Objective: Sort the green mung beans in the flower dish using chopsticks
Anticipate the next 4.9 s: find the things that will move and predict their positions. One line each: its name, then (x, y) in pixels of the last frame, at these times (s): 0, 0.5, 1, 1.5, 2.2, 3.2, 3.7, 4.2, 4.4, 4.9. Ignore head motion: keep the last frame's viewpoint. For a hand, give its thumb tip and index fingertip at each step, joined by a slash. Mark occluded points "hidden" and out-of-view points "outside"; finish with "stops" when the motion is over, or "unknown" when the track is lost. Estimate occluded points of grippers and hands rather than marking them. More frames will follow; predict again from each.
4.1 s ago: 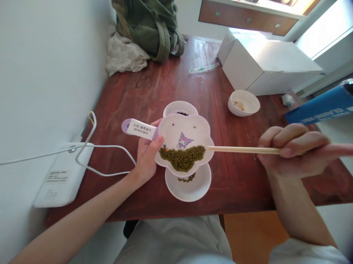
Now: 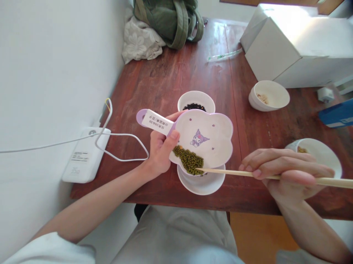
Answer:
purple and white flower-shaped dish with handle: (201, 141) (201, 140) (201, 141) (201, 140) (200, 140) (199, 140) (198, 155) (196, 145) (198, 145) (200, 145)
pair of wooden chopsticks: (265, 175) (265, 176) hidden hidden (254, 169) (249, 161) (308, 91) (318, 136) (285, 161) (266, 163)
pile of green mung beans: (190, 160) (189, 160) (189, 161) (188, 160) (188, 160) (187, 160) (186, 168) (186, 162) (188, 161) (189, 164)
left hand: (177, 136)/(184, 114) (178, 133)/(187, 117) (179, 133)/(188, 117) (177, 128)/(186, 115) (176, 127)/(185, 117) (175, 126)/(182, 114) (176, 140)/(183, 124) (174, 130)/(182, 117) (174, 133)/(180, 116) (177, 149)/(183, 114)
right hand: (295, 183)/(256, 180) (303, 179)/(260, 181) unknown

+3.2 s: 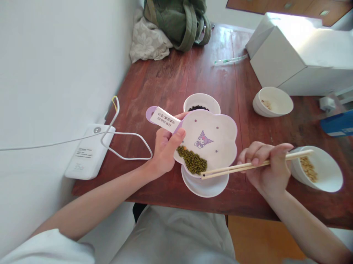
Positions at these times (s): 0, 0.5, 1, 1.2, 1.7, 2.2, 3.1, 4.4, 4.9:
purple and white flower-shaped dish with handle: (206, 142) (204, 156) (202, 146) (205, 146) (208, 147) (207, 145) (211, 147) stops
pair of wooden chopsticks: (255, 165) (317, 99) (329, 143) (295, 167) (274, 167) (280, 161) (263, 165) (271, 172) (279, 169)
pile of green mung beans: (193, 161) (191, 169) (192, 163) (193, 162) (195, 165) (194, 163) (200, 166) stops
left hand: (184, 127)/(189, 115) (183, 140)/(189, 125) (181, 131)/(188, 118) (182, 134)/(187, 117) (185, 150)/(192, 115) (181, 145)/(189, 117) (186, 147)/(194, 119) (182, 147)/(192, 122) (182, 146)/(189, 120)
right hand: (291, 144)/(256, 168) outside/(319, 103) unknown

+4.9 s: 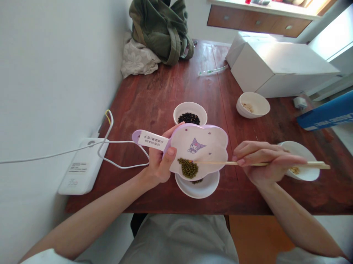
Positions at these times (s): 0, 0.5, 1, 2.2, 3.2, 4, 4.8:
pair of wooden chopsticks: (255, 164) (255, 165) (242, 170) (244, 173) (247, 167) (255, 172) (249, 168)
pile of green mung beans: (189, 168) (189, 168) (189, 168) (196, 170) (194, 170) (191, 168) (193, 175)
left hand: (172, 152)/(178, 128) (171, 154)/(179, 128) (171, 156)/(178, 128) (170, 152)/(179, 134) (174, 160)/(180, 127) (172, 157)/(181, 132) (170, 163)/(168, 130)
right hand: (300, 159)/(240, 168) (305, 157)/(243, 171) (276, 189)/(228, 173) (282, 190)/(233, 182) (292, 180)/(235, 172) (304, 188)/(238, 174) (291, 172)/(237, 174)

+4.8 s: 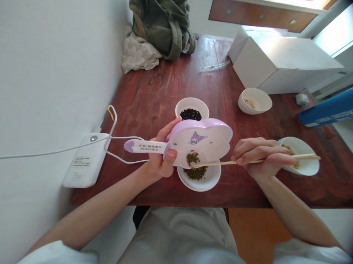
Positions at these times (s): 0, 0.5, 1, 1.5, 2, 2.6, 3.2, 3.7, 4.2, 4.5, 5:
pair of wooden chopsticks: (250, 161) (252, 161) (247, 159) (252, 161) (251, 158) (252, 168) (256, 164) (249, 164) (261, 160) (265, 157) (268, 158)
left hand: (173, 156)/(171, 124) (175, 155)/(180, 125) (174, 152)/(175, 122) (171, 152)/(174, 125) (176, 151)/(182, 125) (175, 152)/(178, 125) (176, 152)/(179, 123) (174, 156)/(173, 124) (174, 154)/(177, 126) (175, 152)/(181, 124) (177, 153)/(182, 128)
right hand: (292, 163)/(239, 167) (279, 165)/(233, 164) (277, 161)/(234, 163) (293, 156)/(242, 166) (295, 166)/(241, 160) (287, 186)/(236, 175) (294, 178)/(240, 165) (277, 177)/(232, 168) (315, 161)/(250, 167) (317, 155)/(253, 164) (316, 159)/(253, 164)

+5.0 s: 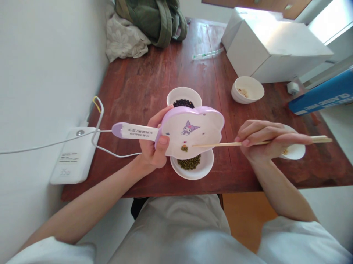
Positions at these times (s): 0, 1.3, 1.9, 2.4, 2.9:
pair of wooden chopsticks: (256, 143) (239, 148) (247, 144) (245, 149) hidden
left hand: (166, 143)/(171, 116) (170, 148)/(169, 110) (166, 143)/(172, 118) (165, 143)/(165, 113) (162, 139)/(162, 107)
right hand: (301, 139)/(243, 150) (273, 155)/(227, 158) (294, 142)/(238, 152) (288, 146)/(233, 155) unknown

